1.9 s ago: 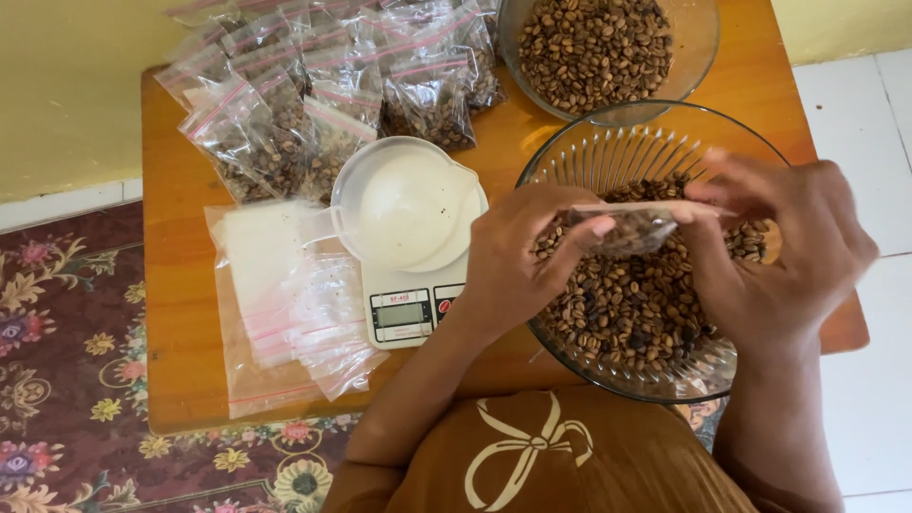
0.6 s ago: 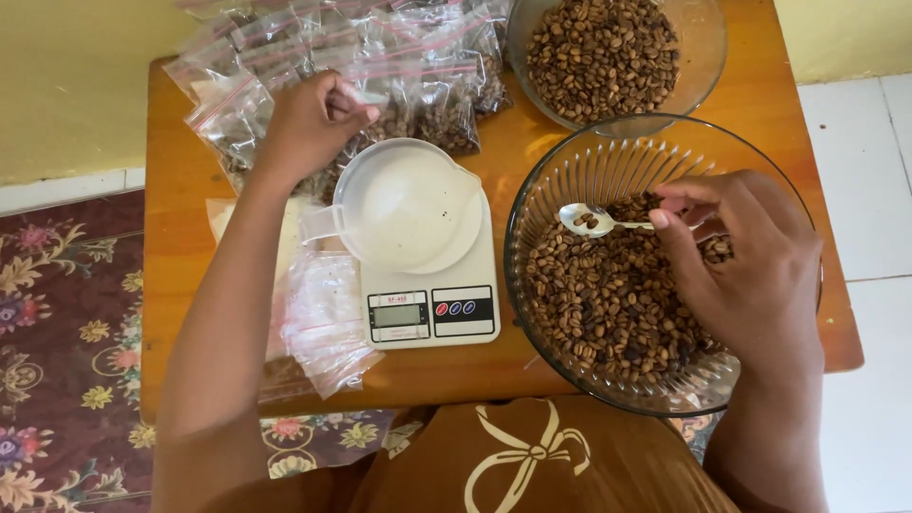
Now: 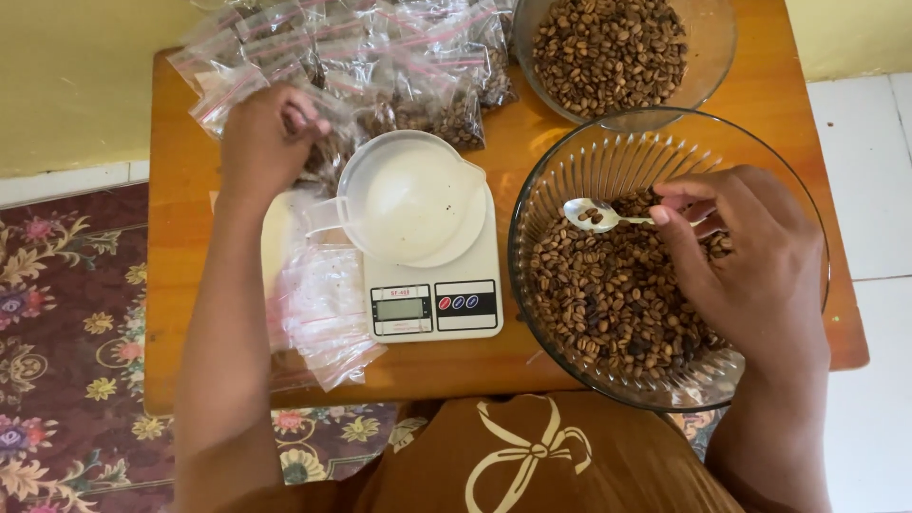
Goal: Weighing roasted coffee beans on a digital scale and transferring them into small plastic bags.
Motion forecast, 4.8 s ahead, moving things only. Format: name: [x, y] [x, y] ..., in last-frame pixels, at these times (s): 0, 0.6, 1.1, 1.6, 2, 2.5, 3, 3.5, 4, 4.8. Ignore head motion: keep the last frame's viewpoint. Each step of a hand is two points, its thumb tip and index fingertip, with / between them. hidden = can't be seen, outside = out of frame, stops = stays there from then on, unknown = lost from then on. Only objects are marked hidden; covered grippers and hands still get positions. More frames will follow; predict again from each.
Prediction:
small zip bag of coffee beans: [328, 143] [317, 127] stops
metal spoon: [620, 219] [623, 221] [623, 221] [624, 223] [623, 225] [624, 226] [626, 220] [700, 176] [650, 232] [653, 224]
clear plastic measuring cup: [406, 195] [406, 195] [406, 195] [406, 195] [406, 195] [432, 194] [441, 152] [446, 160] [451, 170] [442, 174]
left hand: [325, 126]/[312, 122] [370, 110]/[377, 94] [375, 101]/[369, 94] [328, 113]/[322, 104] [298, 200]/[316, 190] [383, 160]/[351, 192] [375, 133]/[363, 167] [382, 141]/[371, 167] [386, 152]/[373, 177] [375, 161]/[363, 175]
right hand: [659, 204]/[667, 195] [654, 214]/[662, 201] [653, 211]/[658, 201] [673, 223]/[690, 202] [685, 237]/[692, 225] [713, 237]/[704, 223] [656, 243]/[677, 234] [764, 197]/[743, 186] [693, 239]/[689, 239] [715, 215]/[733, 261]

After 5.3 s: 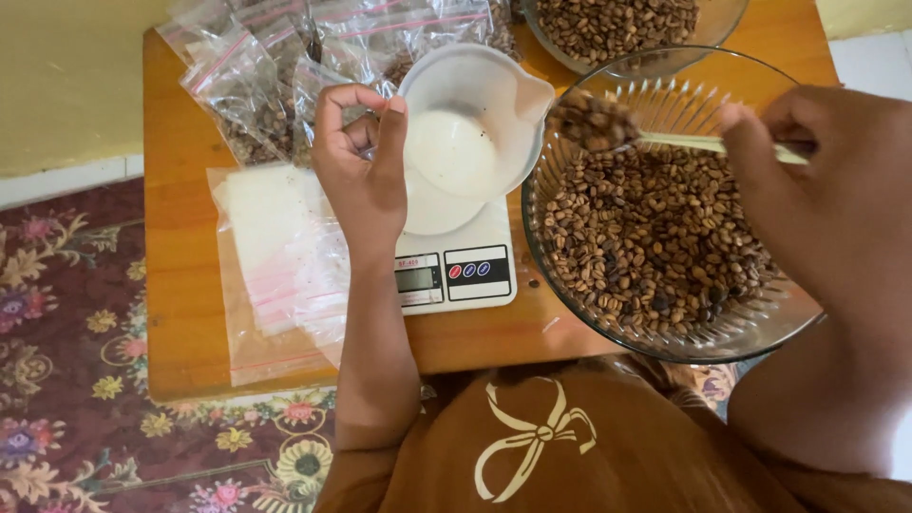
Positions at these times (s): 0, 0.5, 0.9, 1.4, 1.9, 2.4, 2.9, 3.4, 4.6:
metal spoon: [653, 137] [552, 123] [708, 130] [666, 175] [668, 166] [667, 166] [639, 144] [545, 82] [688, 165]
right hand: [727, 109]/[749, 168] [619, 145]/[621, 146] [792, 115]/[795, 145] [734, 168]/[735, 177] [753, 156]/[770, 191] [757, 151]/[760, 181] [746, 113]/[750, 162] [621, 85]/[632, 102] [752, 163]/[750, 179]

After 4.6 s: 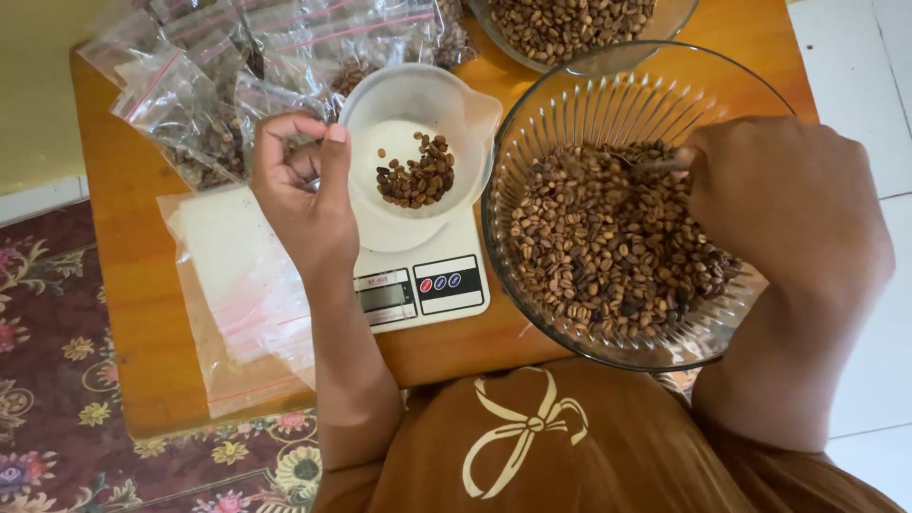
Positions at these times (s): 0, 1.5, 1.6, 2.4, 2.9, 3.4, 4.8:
metal spoon: [648, 165] [629, 148] [623, 138] [640, 92] [624, 157] [622, 151] [631, 121]
right hand: [711, 164]/[711, 177] [727, 135]/[745, 161] [722, 125]/[749, 154] [738, 90]/[717, 96] [704, 149]/[705, 167] [707, 133]/[708, 139] [716, 118]/[723, 127]

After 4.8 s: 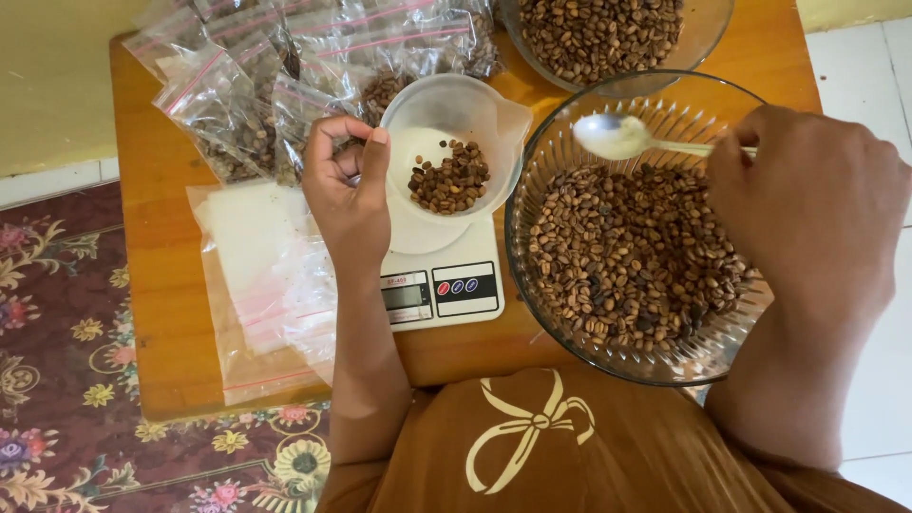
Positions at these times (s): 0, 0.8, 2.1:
metal spoon: [656, 143] [639, 185] [666, 164]
left hand: [380, 130]/[373, 145] [382, 128]/[374, 144] [370, 156]/[369, 165]
right hand: [739, 145]/[744, 154] [735, 168]/[743, 198] [758, 167]/[761, 186]

